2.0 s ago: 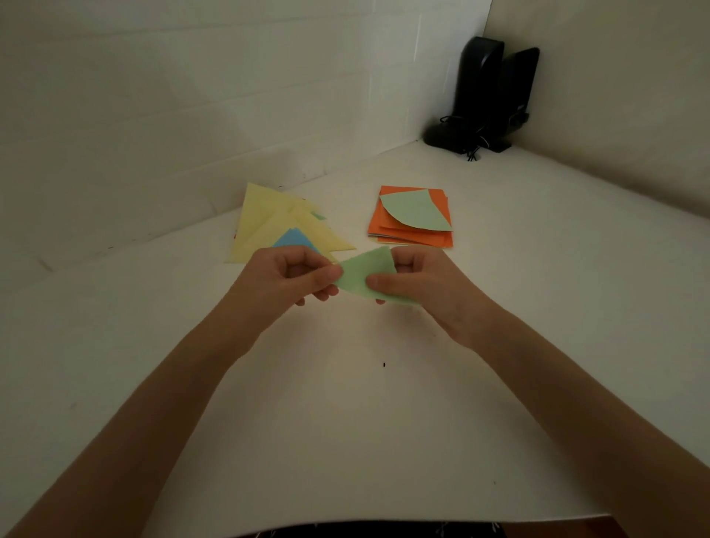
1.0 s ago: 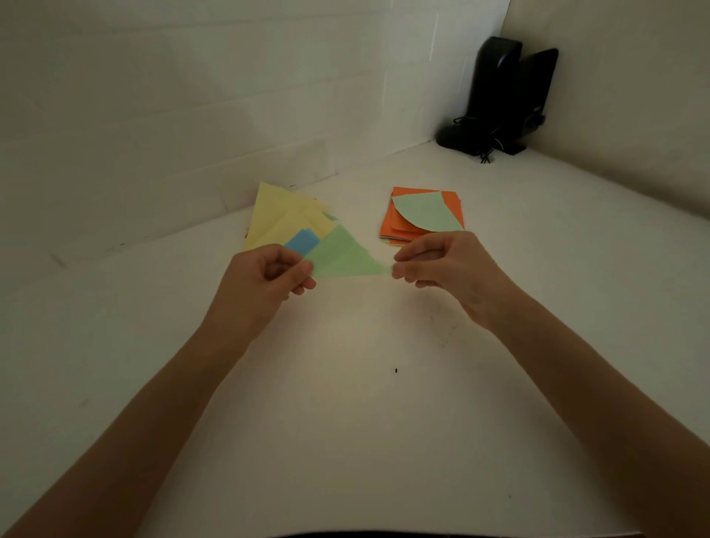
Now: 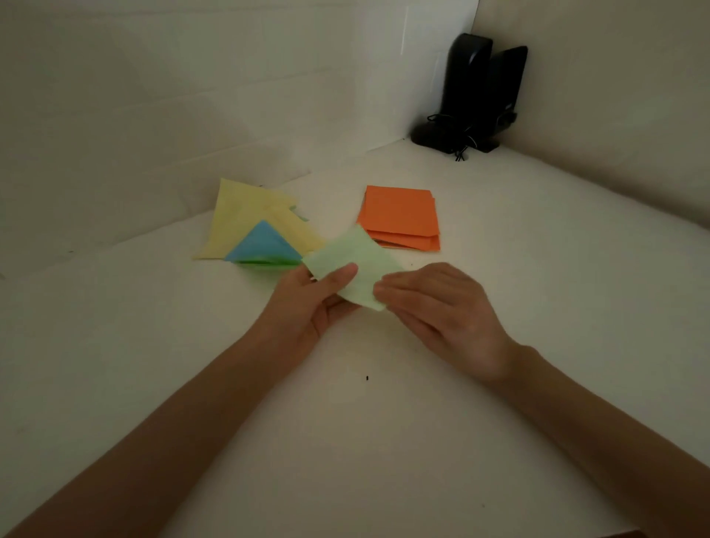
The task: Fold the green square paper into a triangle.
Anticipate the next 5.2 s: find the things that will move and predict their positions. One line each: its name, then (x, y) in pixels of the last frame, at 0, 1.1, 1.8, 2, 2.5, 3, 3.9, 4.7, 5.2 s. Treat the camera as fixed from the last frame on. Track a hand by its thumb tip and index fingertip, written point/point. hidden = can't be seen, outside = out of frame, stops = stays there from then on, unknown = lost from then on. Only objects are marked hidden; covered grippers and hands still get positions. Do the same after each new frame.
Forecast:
green square paper: (357, 266) (364, 308) (368, 332) (355, 315) (356, 317) (377, 299) (362, 312) (381, 320) (380, 324)
left hand: (351, 261)/(362, 251) (381, 308)/(382, 290) (377, 305)/(382, 297) (360, 287)/(360, 278) (358, 289)/(362, 284) (401, 350)/(391, 324) (338, 353)/(335, 347) (373, 326)/(354, 337) (368, 332)/(353, 329)
right hand: (389, 293)/(376, 284) (389, 292)/(402, 298) (385, 298)/(384, 294) (400, 284)/(396, 281) (399, 292)/(395, 294) (407, 292)/(407, 293) (431, 308)/(403, 314) (414, 272)/(402, 275) (373, 290)/(366, 280)

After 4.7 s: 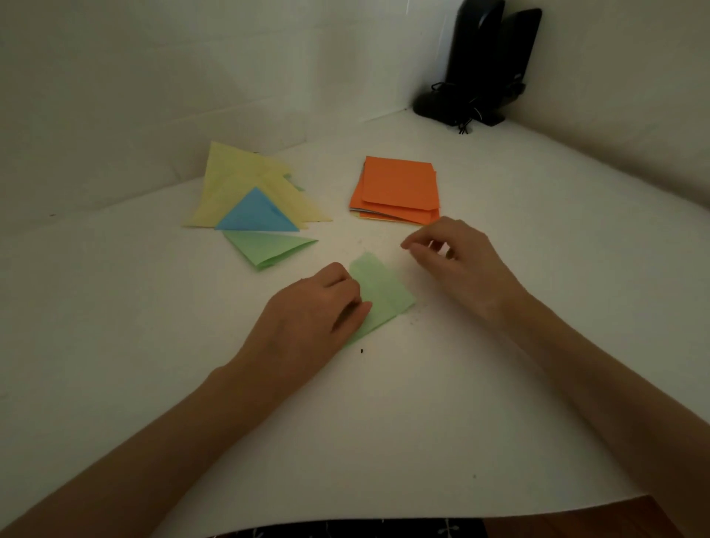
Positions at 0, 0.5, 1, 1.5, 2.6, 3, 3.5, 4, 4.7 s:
green square paper: (377, 293) (376, 298) (376, 302) (375, 304) (391, 315) (385, 281) (374, 292) (372, 284) (374, 273)
left hand: (369, 298)/(349, 310) (364, 306)/(349, 302) (362, 306)/(346, 302) (362, 306)/(347, 301) (346, 280)/(346, 279) (338, 262)/(341, 258) (340, 264)/(330, 246) (333, 263)/(328, 256) (342, 259)/(336, 237)
right hand: (413, 246)/(400, 249) (370, 263)/(363, 252) (366, 263)/(361, 267) (372, 267)/(363, 269) (351, 273)/(352, 271) (370, 262)/(376, 252) (396, 276)/(355, 272) (374, 254)/(376, 257) (374, 251)/(368, 260)

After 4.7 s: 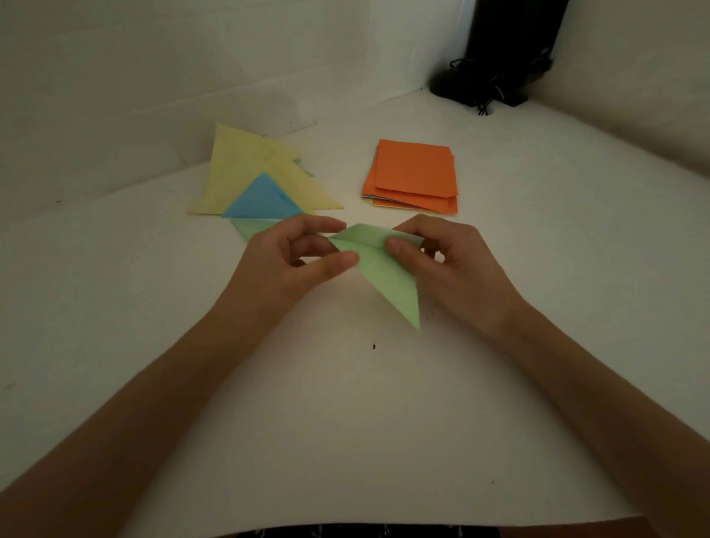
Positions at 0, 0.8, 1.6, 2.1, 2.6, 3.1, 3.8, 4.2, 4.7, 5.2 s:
green square paper: (388, 265) (379, 279) (376, 291) (384, 302) (371, 236) (379, 245) (388, 215) (385, 274) (374, 278) (385, 286)
left hand: (354, 251)/(348, 226) (339, 241)/(343, 225) (343, 253)/(342, 246) (349, 264)/(349, 254) (312, 249)/(335, 241) (347, 257)/(340, 240) (356, 247)/(354, 255) (356, 260)/(342, 281) (323, 309)/(351, 295) (350, 328)/(350, 300)
right hand: (388, 241)/(381, 251) (394, 242)/(387, 245) (418, 269)/(372, 257) (383, 257)/(383, 262) (423, 275)/(379, 227) (391, 236)/(405, 210) (395, 226)/(403, 245) (405, 249)/(399, 242) (418, 304)/(378, 292) (463, 290)/(414, 276)

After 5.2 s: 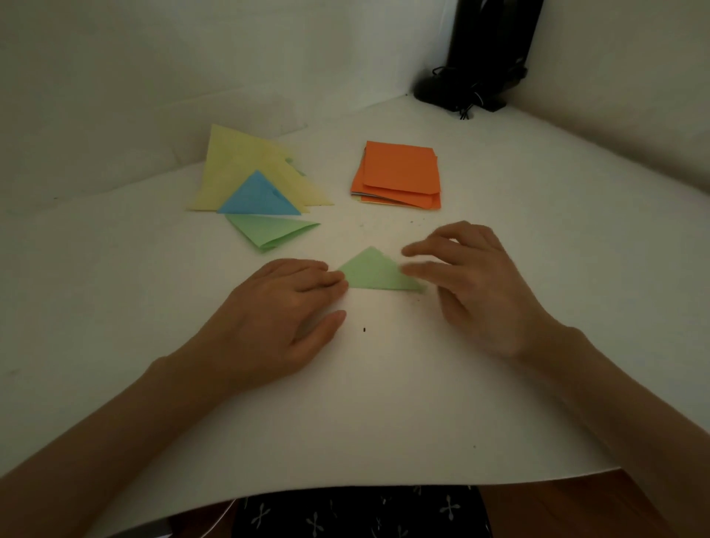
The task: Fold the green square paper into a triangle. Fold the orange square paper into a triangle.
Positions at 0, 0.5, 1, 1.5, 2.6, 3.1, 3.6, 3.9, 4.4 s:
green square paper: (374, 273) (372, 274) (379, 276) (274, 201) (350, 237) (277, 228) (281, 223) stops
orange square paper: (401, 167) (401, 167) (399, 165) (401, 159) (265, 193) (194, 223) (374, 190) (390, 209) (389, 240)
blue paper triangle: (259, 196) (259, 196) (259, 196) (259, 196) (343, 220) (278, 214) (264, 219) stops
yellow paper triangle: (243, 175) (243, 175) (243, 175) (243, 175) (185, 200) (170, 202) stops
left hand: (341, 312)/(341, 289) (358, 283)/(337, 296) (362, 262)/(339, 258) (260, 209)/(233, 196) (266, 196)/(260, 168) (196, 224)/(190, 197) (367, 208)/(374, 189) (365, 210)/(381, 200) (370, 210)/(386, 197)
right hand: (446, 276)/(401, 266) (422, 251)/(386, 242) (399, 189)/(399, 166) (425, 181)/(419, 188) (357, 241)/(351, 217) (310, 232)/(293, 200) (396, 236)/(389, 232) (413, 214)/(426, 220) (409, 231)/(429, 235)

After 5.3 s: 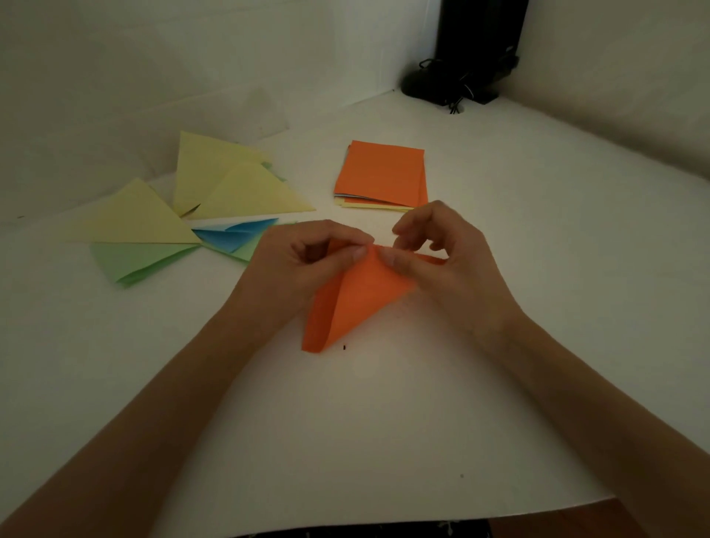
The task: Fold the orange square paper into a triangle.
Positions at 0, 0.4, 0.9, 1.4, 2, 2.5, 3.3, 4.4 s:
orange square paper: (355, 288) (351, 263) (357, 265) (354, 264) (342, 284) (346, 285) (349, 287) (342, 288)
left hand: (365, 249)/(375, 236) (342, 227)/(350, 207) (347, 230)/(357, 212) (342, 230)/(352, 215) (332, 257)/(342, 251) (336, 263)/(355, 257) (340, 286)/(354, 252) (338, 296)/(355, 250)
right hand: (382, 251)/(396, 238) (406, 229)/(390, 224) (397, 236)/(401, 230) (409, 228)/(407, 220) (403, 256)/(396, 253) (423, 275)/(387, 269) (434, 302)/(391, 286) (421, 299)/(366, 291)

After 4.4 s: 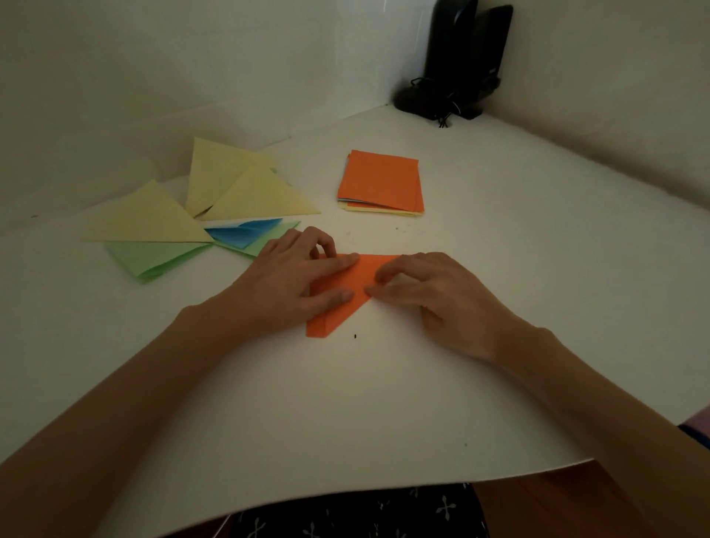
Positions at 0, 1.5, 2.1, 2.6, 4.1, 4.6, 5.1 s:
orange square paper: (349, 284) (336, 289) (332, 272) (325, 251) (316, 326) (318, 328) (318, 336)
left hand: (349, 289)/(359, 250) (322, 257)/(312, 244) (335, 296)/(317, 265) (305, 249)/(298, 252) (315, 256)/(328, 265) (314, 251)/(324, 273) (314, 255)/(325, 267)
right hand: (422, 292)/(371, 287) (356, 271)/(352, 251) (354, 251)/(356, 227) (342, 265)/(332, 254) (338, 254)/(330, 250) (337, 248)/(324, 245) (337, 257)/(323, 256)

